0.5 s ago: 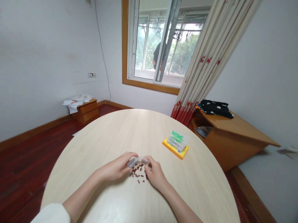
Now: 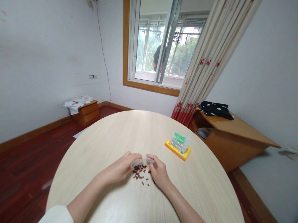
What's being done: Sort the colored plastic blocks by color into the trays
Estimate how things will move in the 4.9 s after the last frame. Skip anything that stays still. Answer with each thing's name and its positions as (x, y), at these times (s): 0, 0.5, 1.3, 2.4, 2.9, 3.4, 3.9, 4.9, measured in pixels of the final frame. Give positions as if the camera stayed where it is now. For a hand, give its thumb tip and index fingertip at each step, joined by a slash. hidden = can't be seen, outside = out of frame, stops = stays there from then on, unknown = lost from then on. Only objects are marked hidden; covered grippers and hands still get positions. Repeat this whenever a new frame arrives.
small clear plastic box: (142, 162) (137, 151) (128, 146) stops
clear hinged box for green blocks: (180, 139) (180, 139) (180, 138) (137, 161) (138, 164) (137, 163) (139, 168) (140, 157)
bunch of green blocks: (179, 138) (179, 138) (179, 137) (139, 162) (140, 165) (133, 163) (137, 172) (138, 180)
left hand: (132, 168)/(143, 160) (134, 154)/(130, 145) (128, 150)/(122, 139) (141, 169)/(139, 156) (137, 171)/(139, 154) (129, 166)/(139, 149) unknown
right hand: (151, 162)/(146, 157) (149, 151)/(146, 147) (178, 141)/(183, 130) (142, 171)/(139, 156) (148, 164)/(141, 154) (148, 160)/(143, 155) (151, 169)/(145, 164) (152, 152)/(149, 151)

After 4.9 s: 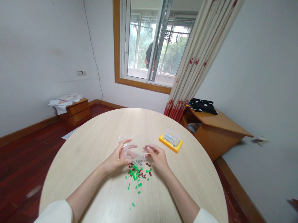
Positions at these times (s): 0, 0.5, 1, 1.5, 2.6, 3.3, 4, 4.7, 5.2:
clear hinged box for green blocks: (137, 152) (146, 143) (144, 141) stops
clear hinged box for yellow blocks: (172, 136) (172, 136) (171, 134) (179, 134) (133, 158) (137, 158) (139, 153) (140, 154) (153, 155)
left hand: (131, 161)/(132, 140) (127, 147)/(127, 145) (123, 145)/(123, 145) (125, 145)/(125, 145) (137, 160)/(137, 156) unknown
right hand: (148, 147)/(144, 147) (151, 135)/(149, 136) (168, 135)/(167, 129) (171, 132)/(177, 126) (138, 163)/(135, 149) (147, 158)/(142, 158) (149, 153)/(146, 153) (144, 157)/(142, 150) (160, 145)/(158, 146)

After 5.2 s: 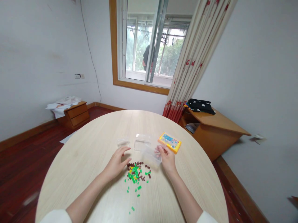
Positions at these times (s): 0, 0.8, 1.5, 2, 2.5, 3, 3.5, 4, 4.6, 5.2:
small clear plastic box: (123, 143) (108, 142) (98, 143) stops
clear hinged box for green blocks: (142, 142) (122, 146) (117, 141) (115, 140) stops
clear hinged box for yellow blocks: (152, 157) (142, 143) stops
clear hinged box for blue blocks: (169, 140) (169, 140) (169, 140) (167, 139) (170, 140) (133, 161) (136, 164) (135, 161) (136, 159) (156, 152)
bunch of blue blocks: (168, 138) (168, 138) (168, 138) (166, 139) (169, 138) (137, 162) (136, 167) (129, 167) (129, 175) (129, 175)
left hand: (131, 159)/(131, 150) (107, 147)/(107, 148) (104, 146)/(102, 147) (114, 145)/(112, 150) (125, 151)/(124, 155) (134, 165)/(135, 155) (134, 169)/(137, 159) (130, 174)/(135, 151) (129, 177)/(135, 155) (134, 164)/(133, 149)
right hand: (158, 146)/(157, 148) (130, 139)/(128, 139) (127, 138)/(128, 131) (163, 142)/(162, 136) (168, 141)/(174, 132) (135, 167)/(133, 154) (146, 160)/(139, 162) (143, 160)/(140, 162) (145, 158)/(143, 158) (162, 146)/(159, 147)

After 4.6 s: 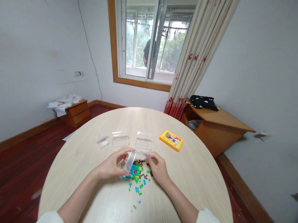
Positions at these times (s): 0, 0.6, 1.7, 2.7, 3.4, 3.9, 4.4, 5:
clear hinged box for blue blocks: (137, 159) (158, 151) (146, 137) stops
yellow hinged plastic case: (171, 140) (171, 140) (171, 140) (163, 150) (143, 152) (147, 155) (149, 163) (149, 149)
bunch of cream blocks: hidden hidden hidden hidden (142, 157) (139, 161) (144, 170) (144, 170)
left hand: (130, 176)/(137, 153) (135, 162)/(134, 148) (120, 151)/(123, 144) (130, 152)/(131, 147) (128, 154)/(132, 152) (128, 157)/(131, 152) (127, 164)/(131, 159) (129, 154)/(130, 148)
right hand: (147, 156)/(145, 156) (164, 144)/(161, 145) (153, 134)/(151, 132) (161, 154)/(163, 142) (154, 158)/(148, 151) (161, 161)/(157, 154) (172, 168)/(155, 163) (169, 150)/(168, 145)

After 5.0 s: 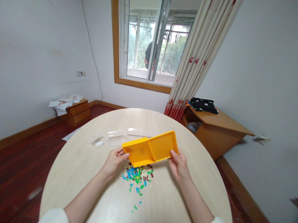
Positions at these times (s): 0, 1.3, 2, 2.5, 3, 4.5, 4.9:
yellow hinged plastic case: (150, 150) (174, 143) stops
bunch of brown blocks: (145, 173) (145, 173) (145, 173) (145, 173) (145, 173) (139, 170) (137, 172)
bunch of yellow blocks: (138, 177) (138, 177) (138, 177) (138, 177) (138, 177) (139, 178) (139, 184)
bunch of blue blocks: (132, 173) (132, 173) (132, 173) (132, 173) (132, 173) (135, 180) (132, 180)
bunch of cream blocks: (144, 170) (144, 170) (144, 170) (144, 170) (144, 170) (140, 176) (140, 182)
left hand: (131, 154)/(132, 149) (112, 145)/(112, 146) (113, 145)/(113, 148) (135, 182)/(132, 189) outside (136, 173)/(143, 166) (129, 189)/(133, 173)
right hand: (170, 151)/(169, 146) (180, 137)/(179, 141) (181, 139)/(182, 140) (190, 183)/(190, 184) outside (142, 171)/(134, 165) (141, 193)/(138, 170)

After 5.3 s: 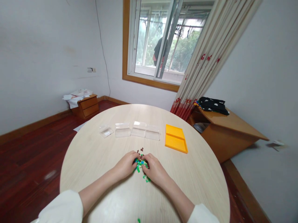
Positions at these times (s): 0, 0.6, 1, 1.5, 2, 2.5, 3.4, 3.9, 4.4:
bunch of yellow blocks: (142, 163) (141, 167) (143, 165) (142, 162) (140, 160) (140, 156) stops
left hand: (135, 163)/(140, 162) (135, 174)/(141, 158) (133, 160)/(138, 161) (132, 168)/(137, 163) (135, 167)/(137, 152) (134, 198)/(135, 178) (136, 141)/(134, 144) (129, 136)/(125, 141) (130, 137)/(127, 141)
right hand: (144, 165)/(140, 162) (141, 172)/(139, 157) (146, 160)/(141, 160) (146, 170)/(142, 162) (142, 165)/(140, 152) (145, 208)/(138, 169) (152, 146)/(148, 145) (148, 154)/(144, 153) (150, 150)/(148, 149)

